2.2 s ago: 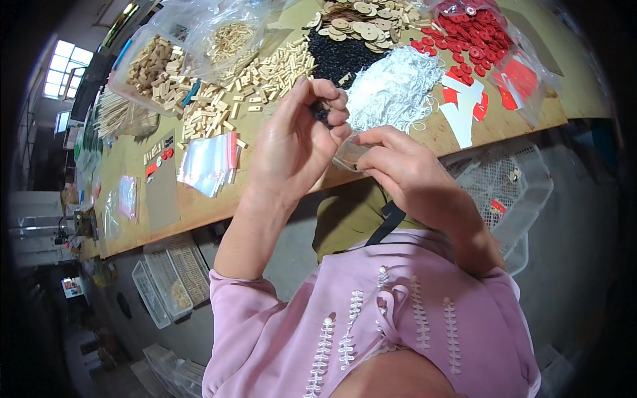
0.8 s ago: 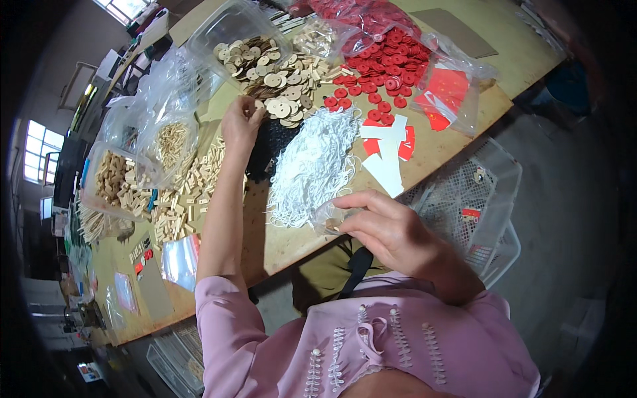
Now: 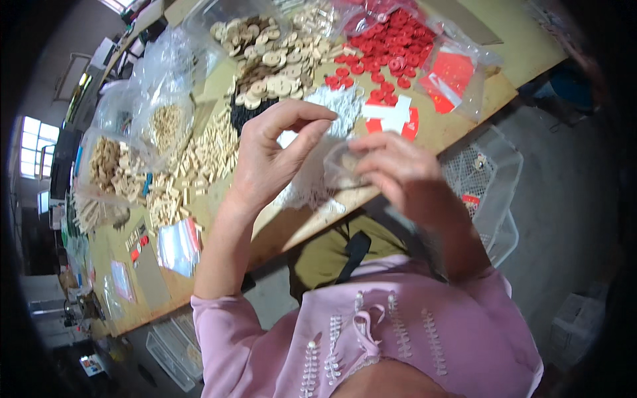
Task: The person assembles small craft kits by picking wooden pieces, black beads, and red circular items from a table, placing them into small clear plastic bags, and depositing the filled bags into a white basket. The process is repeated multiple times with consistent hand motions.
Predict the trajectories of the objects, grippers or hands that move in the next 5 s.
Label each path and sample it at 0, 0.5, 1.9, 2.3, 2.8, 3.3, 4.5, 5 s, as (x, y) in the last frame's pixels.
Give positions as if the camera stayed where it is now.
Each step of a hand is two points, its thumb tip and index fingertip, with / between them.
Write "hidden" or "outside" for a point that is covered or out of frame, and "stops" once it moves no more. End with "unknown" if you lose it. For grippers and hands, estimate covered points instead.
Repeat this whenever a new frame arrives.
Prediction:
clear zip bag of kit parts: (345, 166) (325, 183) (350, 169) (353, 153) (345, 152) (349, 148) (354, 156) (353, 156)
small wooden blocks: hidden hidden (323, 71) (314, 64) (352, 135) (352, 149) hidden hidden
left hand: (320, 125)/(324, 116) (306, 45)/(302, 36) (322, 79)/(322, 69) (313, 70)/(314, 59) (341, 140)/(349, 118) (303, 82)/(306, 69) (343, 77)/(335, 70) (340, 75)/(339, 67)
right hand: (369, 178)/(361, 171) (340, 201)/(334, 193) (375, 180)/(369, 175) (376, 166)/(371, 158) (364, 157)/(354, 151) (370, 165)/(357, 158) (375, 174)/(367, 164) (375, 172)/(366, 167)

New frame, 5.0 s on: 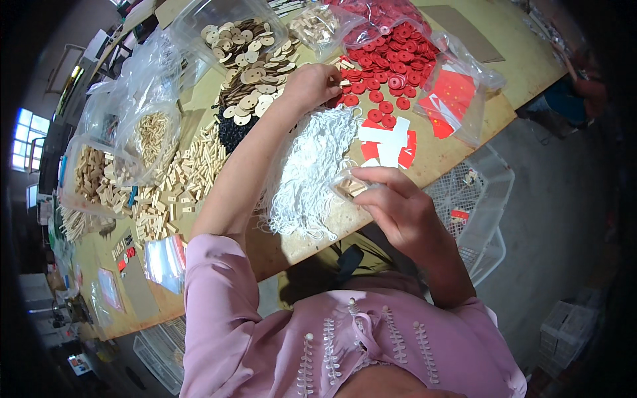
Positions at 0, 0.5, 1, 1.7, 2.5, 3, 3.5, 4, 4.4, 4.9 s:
clear zip bag of kit parts: (350, 186) (344, 187) (327, 193) (344, 205) (356, 199) (346, 196) (416, 202) (366, 232) (351, 231) (342, 242)
small wooden blocks: (342, 83) (357, 175) (326, 171) (371, 104) hidden hidden hidden hidden hidden hidden
red plastic wheel: hidden hidden hidden (377, 97) (376, 93) (349, 174) (428, 202) (375, 220) (361, 227) (355, 229)
red plastic wheel: hidden hidden hidden hidden hidden hidden (378, 189) (378, 212) (352, 222) (335, 222)
left hand: (339, 89)/(338, 79) (345, 187)/(355, 157) (295, 110)/(355, 129) (370, 109)/(367, 98) (373, 100)/(372, 94) (346, 171)/(347, 163) (376, 195)/(377, 181) (372, 214)/(366, 205) (349, 250)/(345, 193) (335, 261)/(347, 225)
right hand: (372, 203)/(364, 199) (368, 200)/(356, 194) (343, 207)/(337, 201) (358, 222)/(350, 217) (372, 219)/(364, 212) (358, 194)/(352, 191) (446, 214)/(439, 209) (391, 230)/(388, 227) (380, 222)/(374, 220) (361, 219)/(352, 216)

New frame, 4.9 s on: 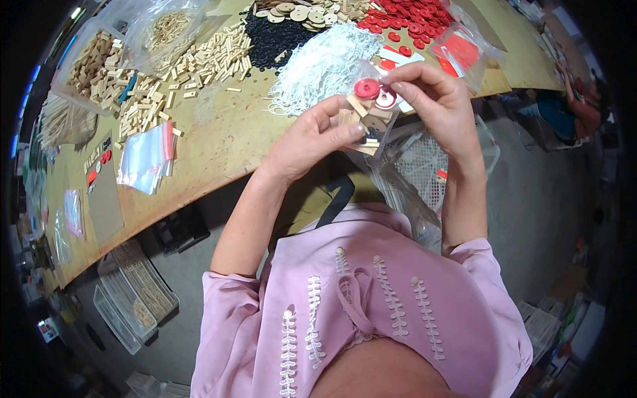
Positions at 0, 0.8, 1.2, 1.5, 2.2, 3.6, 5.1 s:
clear zip bag of kit parts: (369, 112) (337, 137) (335, 150) (336, 154) (341, 156) (313, 128) (334, 172)
red plastic wheel: (366, 90) (338, 133) (336, 146) (337, 151) (341, 155) (316, 124) hidden
red flag sticker: hidden (394, 88) (396, 96) (396, 97) (397, 97) (383, 54) (337, 159)
left hand: (362, 128)/(370, 106) (327, 140)/(322, 140) (328, 155)/(321, 154) (330, 161)/(325, 159) (335, 169)/(331, 163) (308, 131)/(304, 126) (335, 183)/(330, 177)
right hand: (393, 87)/(385, 83) (406, 110)/(404, 92) (411, 119)/(411, 106) (411, 116)/(411, 107) (413, 113)/(413, 109) (424, 34)/(415, 24) (347, 181)/(332, 163)

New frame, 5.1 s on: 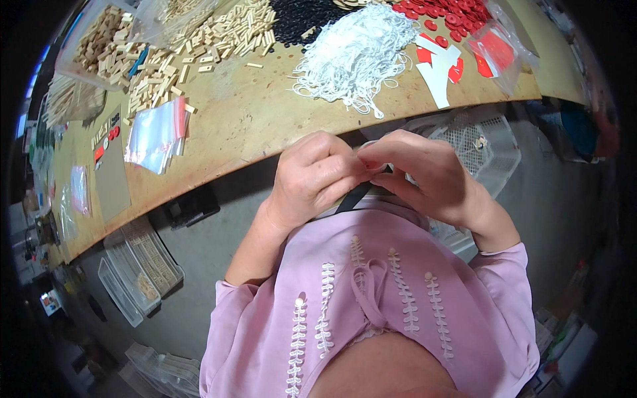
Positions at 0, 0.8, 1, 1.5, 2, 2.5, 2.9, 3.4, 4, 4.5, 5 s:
clear zip bag of kit parts: (364, 165) (361, 159) (344, 155) (351, 151) (343, 158) (339, 164) (327, 165) (307, 182) (371, 158) (458, 144) (458, 144)
red flag sticker: (369, 151) (375, 159) (360, 155) (359, 148) (355, 158) (343, 169) (330, 165) (325, 182) (398, 163) (473, 144) (473, 144)
white string: hidden (365, 94) (363, 90) (374, 141) (352, 156) (328, 168) hidden hidden hidden hidden hidden
left hand: (363, 176)/(359, 169) (357, 75)/(356, 76) (344, 79)/(343, 77) (358, 155)/(359, 145) (353, 183)/(345, 147) (323, 144)/(335, 142) (320, 148)/(324, 142) (344, 163)/(339, 165) (345, 171)/(340, 170) (351, 162)/(347, 164) (397, 137)/(417, 121)
right hand: (377, 176)/(364, 156) (411, 166)/(408, 160) (396, 163)/(392, 153) (384, 163)/(373, 154) (372, 163)/(365, 157) (369, 138)/(363, 126) (367, 136)/(361, 135) (366, 159)/(365, 156) (459, 154)/(461, 152) (405, 180)/(410, 179) (428, 152)/(427, 152)

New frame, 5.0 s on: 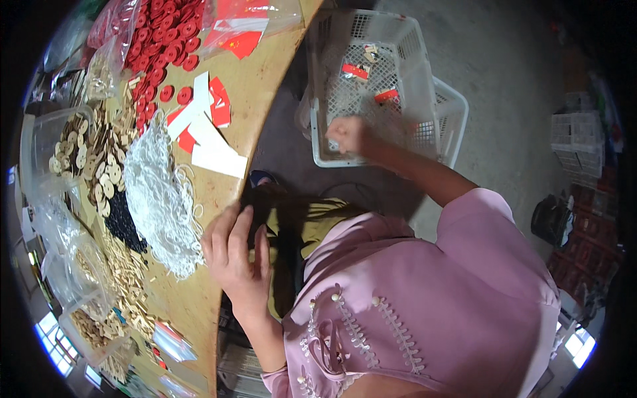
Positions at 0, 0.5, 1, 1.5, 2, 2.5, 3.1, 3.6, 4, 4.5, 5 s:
empty clear zip bag: hidden hidden hidden hidden (168, 352) (172, 338) (171, 341) (217, 355) (236, 326) (238, 260) (239, 262)
clear zip bag of kit parts: (370, 54) (376, 56) hidden hidden hidden (390, 84) stops
left hand: (256, 230)/(246, 211) (244, 205)/(238, 171) (247, 211)/(242, 178) (241, 198)/(238, 158) (250, 238)/(242, 241) (169, 328)/(175, 328) (169, 338)/(170, 336) (222, 329)/(221, 334) (243, 312)/(233, 313) (232, 300)/(233, 298) (240, 302)/(234, 295)
right hand: (328, 136)/(329, 136) (368, 71)/(369, 60) (371, 66)/(371, 62) (375, 79)/(360, 73) (381, 88)/(375, 88) (289, 227)/(282, 226) (260, 286)/(259, 284) (229, 325)/(231, 326) (234, 320)/(242, 317) (241, 300)/(247, 297) (248, 288)/(262, 288)

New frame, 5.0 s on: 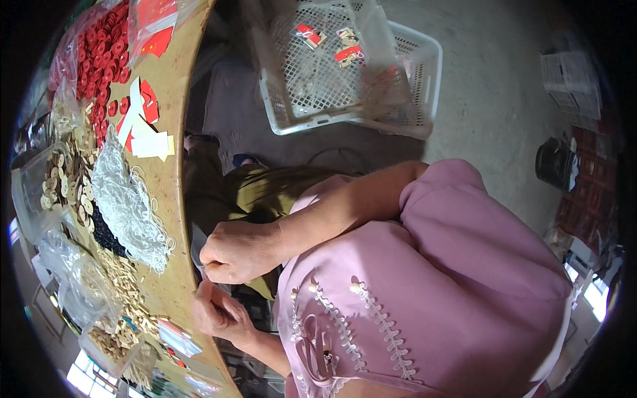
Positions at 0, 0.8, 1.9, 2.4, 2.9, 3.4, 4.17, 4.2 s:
empty clear zip bag: (199, 247) (220, 241) (222, 219) (222, 224) (221, 231) (233, 278) (209, 344) (207, 343)
white plastic basket: (326, 60) (346, 60) (434, 94) (332, 52) (298, 49) (290, 73) stops
left hand: (211, 286)/(205, 280) (226, 262)/(224, 267) (228, 244)/(223, 245) (227, 244)/(222, 248) (226, 252)/(223, 254) (264, 260)/(257, 266) (150, 314)/(147, 319) (150, 312)/(149, 317)
right hand: (212, 271)/(228, 269) (404, 77)/(403, 76) (464, 146)/(463, 144) (384, 87)/(386, 82) (350, 92)/(355, 79) (260, 252)/(245, 252) (214, 297)/(212, 305) (213, 297)/(210, 305)

